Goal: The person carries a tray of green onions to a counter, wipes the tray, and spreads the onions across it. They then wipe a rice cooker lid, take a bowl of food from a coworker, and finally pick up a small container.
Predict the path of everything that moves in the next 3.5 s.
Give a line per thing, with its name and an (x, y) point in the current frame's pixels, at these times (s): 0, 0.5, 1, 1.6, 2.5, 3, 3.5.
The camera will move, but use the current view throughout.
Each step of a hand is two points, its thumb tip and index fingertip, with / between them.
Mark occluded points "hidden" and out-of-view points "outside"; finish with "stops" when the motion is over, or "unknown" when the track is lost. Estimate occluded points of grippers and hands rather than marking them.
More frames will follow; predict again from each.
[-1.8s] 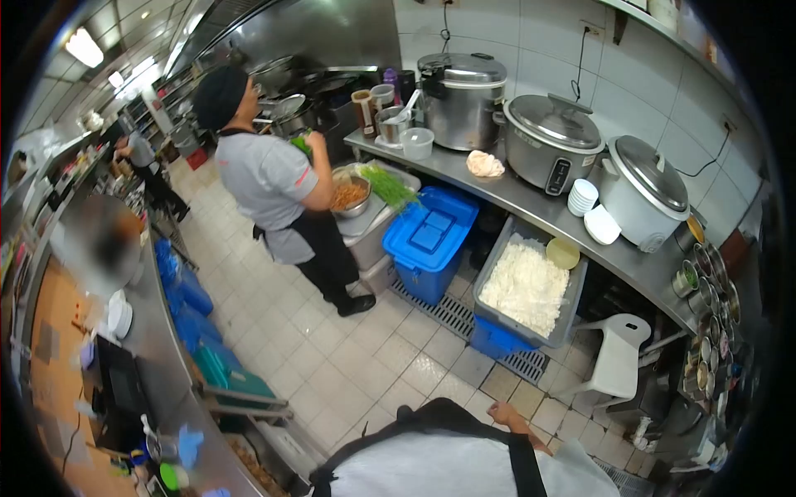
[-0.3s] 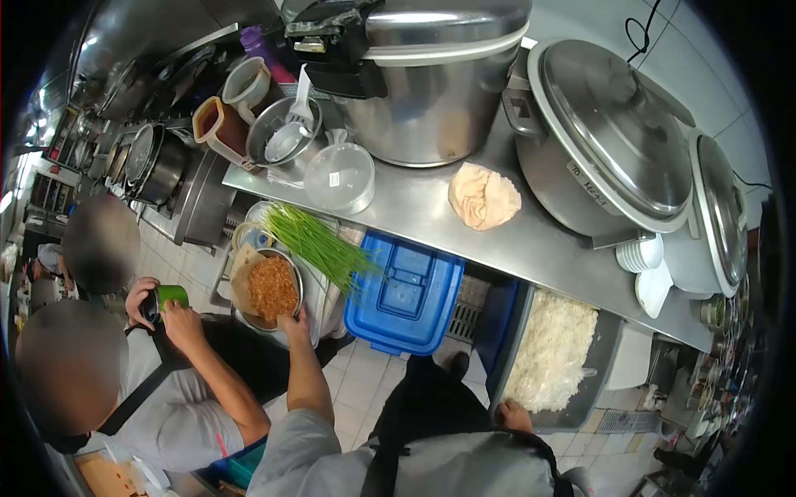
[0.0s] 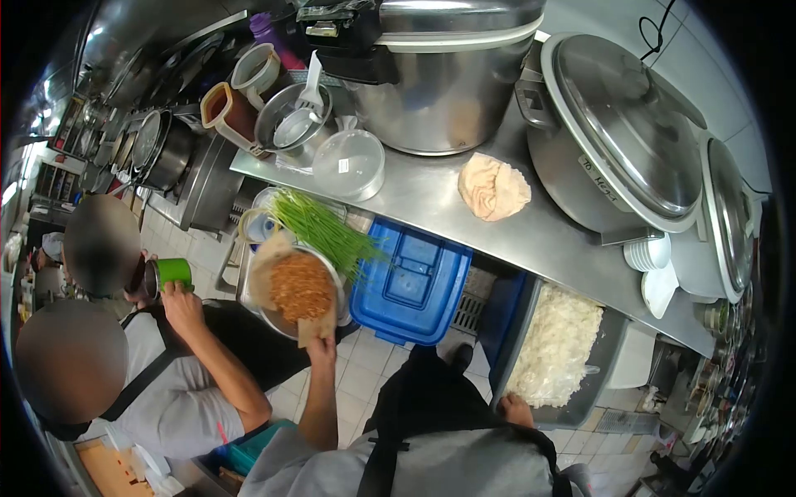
steel bowl of fried brown food: (297, 291) (421, 323) (401, 276) (408, 293) stops
rectangular metal tray: (264, 255) (264, 255) (264, 255) (278, 277) (311, 274) (347, 323) (393, 432)
bunch of green onions: (323, 231) (323, 231) (323, 231) (323, 231) (341, 218) (383, 248) (437, 335)
small blue container with yellow-rimmed lid: (259, 226) (259, 226) (259, 226) (259, 226) (279, 247) (309, 285) (343, 387)
left hand: (316, 326)/(310, 317) (400, 352)/(400, 342) (378, 314)/(384, 322) (318, 328)/(316, 321) (346, 326)/(344, 321) (375, 371)/(370, 367) (413, 452)/(409, 445)

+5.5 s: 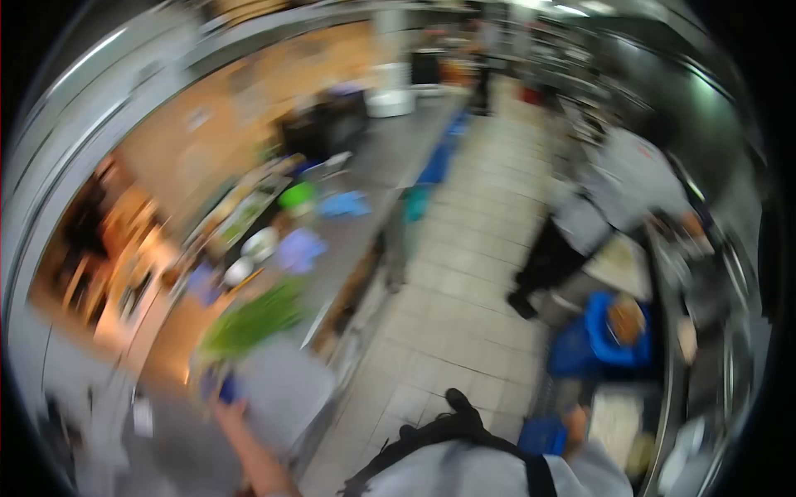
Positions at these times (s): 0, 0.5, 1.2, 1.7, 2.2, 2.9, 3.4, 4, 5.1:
small blue container with yellow-rimmed lid: (220, 383) hidden hidden (520, 316) (631, 267) (684, 267) (683, 268) (683, 268) hidden
peach cloth: (687, 338) (687, 338) (687, 338) (687, 338) (687, 338) (687, 338) (685, 336) (569, 270) (286, 389)
left hand: (226, 387)/(217, 382) (246, 339)/(230, 336) (272, 342)/(259, 337) (513, 324)/(503, 306) (589, 267)/(580, 256) (580, 245)/(580, 236) (602, 278)/(597, 269) (534, 318)/(524, 304) (282, 456)/(271, 462)
right hand: (563, 410)/(569, 409) (529, 441)/(534, 438) (480, 394)/(480, 387) (535, 327)/(531, 307) (636, 273)/(639, 271) (685, 261)/(691, 279) (682, 315)/(685, 316) (578, 261)/(571, 260) (284, 378)/(261, 364)

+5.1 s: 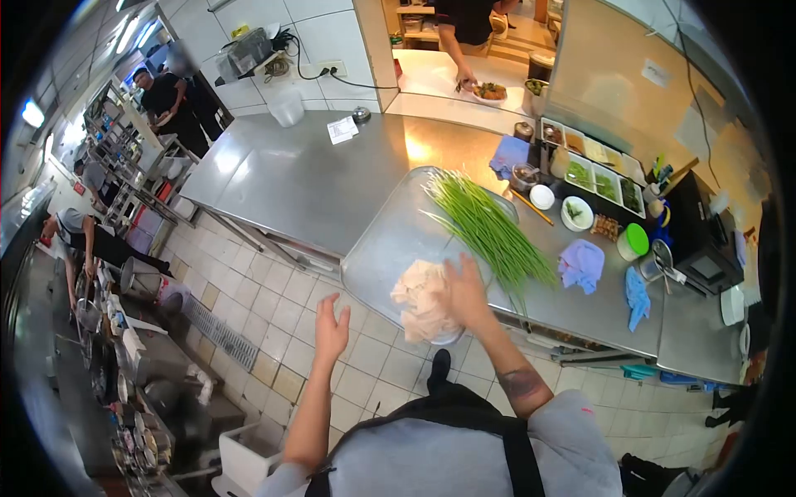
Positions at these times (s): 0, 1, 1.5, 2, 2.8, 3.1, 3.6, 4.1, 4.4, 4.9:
rectangular metal tray: (420, 252) (423, 249) (429, 240) (429, 240) (411, 232) (406, 214) (424, 197) stops
bunch of green onions: (488, 231) (488, 231) (488, 231) (488, 231) (449, 187) (411, 153) (383, 153) (379, 160) (396, 138) (439, 168)
peach cloth: (425, 299) (413, 196) (380, 266) (457, 250) (466, 292) (526, 229) (524, 239) stops
left hand: (346, 308)/(337, 295) (351, 244)/(348, 249) (353, 246)/(351, 248) (356, 245)/(354, 247) (343, 250)/(340, 256) (370, 262)/(368, 268) (353, 176)/(355, 176) (379, 172)/(377, 175) (402, 159)/(403, 155) (416, 185)/(408, 180)
right hand: (436, 297)/(446, 265) (407, 186)/(420, 167) (371, 260)/(364, 245) (444, 245)/(459, 226) (467, 275)/(475, 280) (524, 228)/(532, 225) (435, 205)/(451, 203) (380, 171)/(387, 176) (403, 154)/(413, 155) (481, 187)/(492, 175)

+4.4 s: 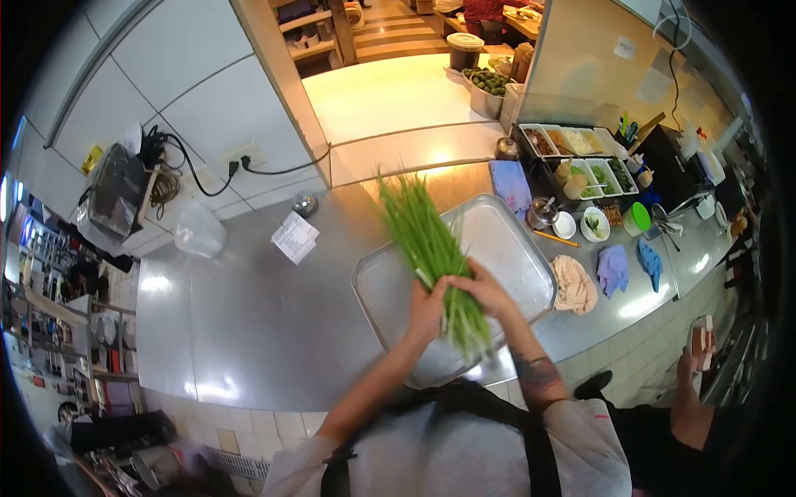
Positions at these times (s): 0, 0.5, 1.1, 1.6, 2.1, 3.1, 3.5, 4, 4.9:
bunch of green onions: (434, 261) (477, 259) (488, 249) (488, 249) (488, 249) (488, 249) (488, 249) (488, 249) (461, 264)
peach cloth: (573, 285) (573, 285) (566, 270) (420, 339) (411, 257) (457, 361) (486, 333) (577, 289) (580, 289)
left hand: (442, 278)/(433, 266) (448, 284)/(429, 276) (391, 326)/(382, 321) (385, 346)/(376, 339) (382, 345)/(373, 339) (380, 345)/(372, 340) (380, 346)/(370, 340) (400, 332)/(382, 323) (430, 296)/(420, 282)
right hand: (450, 277)/(449, 263) (522, 255)/(522, 233) (569, 264)/(566, 254) (420, 357)/(407, 330) (396, 266)/(411, 231) (469, 356)/(461, 356) (503, 323)/(494, 322) (585, 280)/(581, 268) (493, 259)/(488, 229)

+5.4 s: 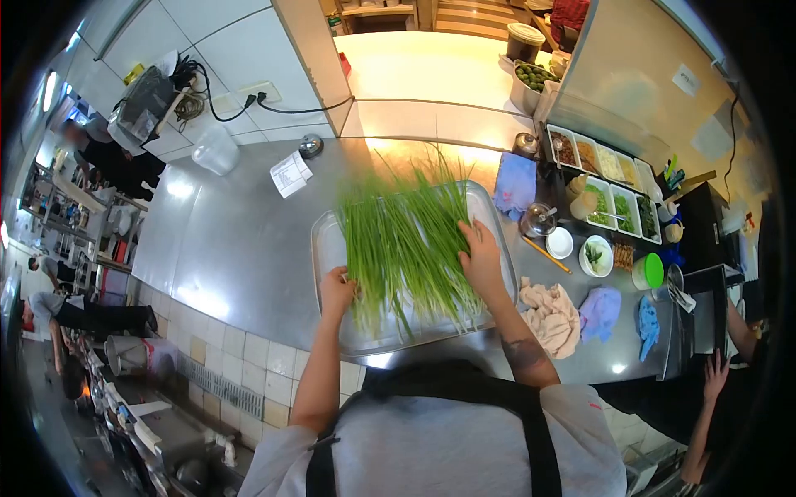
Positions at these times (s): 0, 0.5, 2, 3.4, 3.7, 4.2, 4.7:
peach cloth: (550, 317) (550, 317) (550, 317) (379, 266) (360, 245) (351, 236) (431, 217)
left hand: (352, 283)/(344, 269) (339, 292)/(341, 278) (437, 294)/(446, 274) (433, 336)/(437, 307) (379, 304)/(356, 282) (380, 304)/(355, 282) (466, 317)/(480, 288)
right hand: (462, 255)/(463, 226) (451, 275)/(449, 258) (493, 275)/(497, 249) (389, 259)/(380, 249) (349, 262)/(342, 242) (354, 239)/(349, 231) (444, 241)/(439, 223)

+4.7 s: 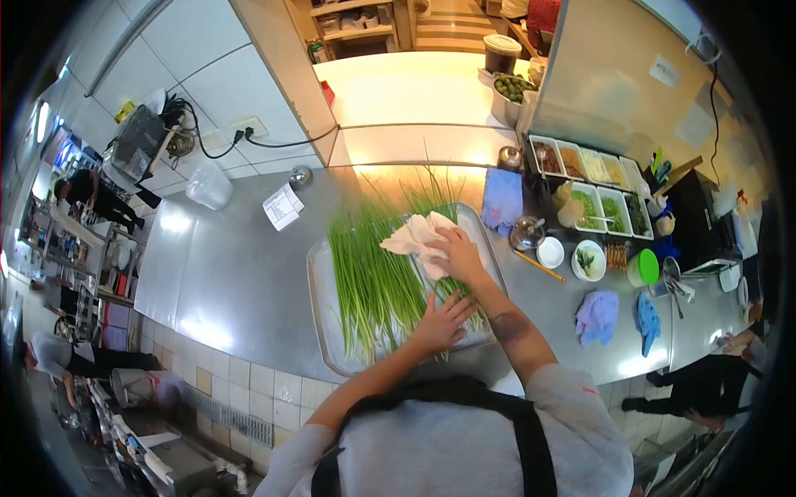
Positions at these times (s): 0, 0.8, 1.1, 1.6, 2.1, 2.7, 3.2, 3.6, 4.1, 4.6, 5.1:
peach cloth: (422, 240) (457, 253) (458, 263) (446, 294) (461, 311) (429, 304) (408, 308) (407, 307) (413, 307) (409, 309) (409, 325)
left hand: (463, 335)/(474, 306) (441, 311)/(445, 289) (430, 323)/(439, 301) (407, 342)/(421, 322) (390, 337)/(401, 319) (388, 328)/(389, 316) (385, 328)/(383, 304) (432, 420)/(449, 400) (410, 365)/(420, 328) (375, 345)/(376, 312) (356, 306)/(348, 279)
right hand: (436, 263)/(429, 246) (452, 277)/(452, 258) (447, 290)/(449, 267) (440, 310)/(441, 288) (454, 294)/(461, 275) (419, 304)/(422, 289) (395, 321)/(397, 297) (399, 319)/(403, 296) (398, 319)/(399, 296) (398, 320)/(399, 296) (398, 303)/(394, 288)

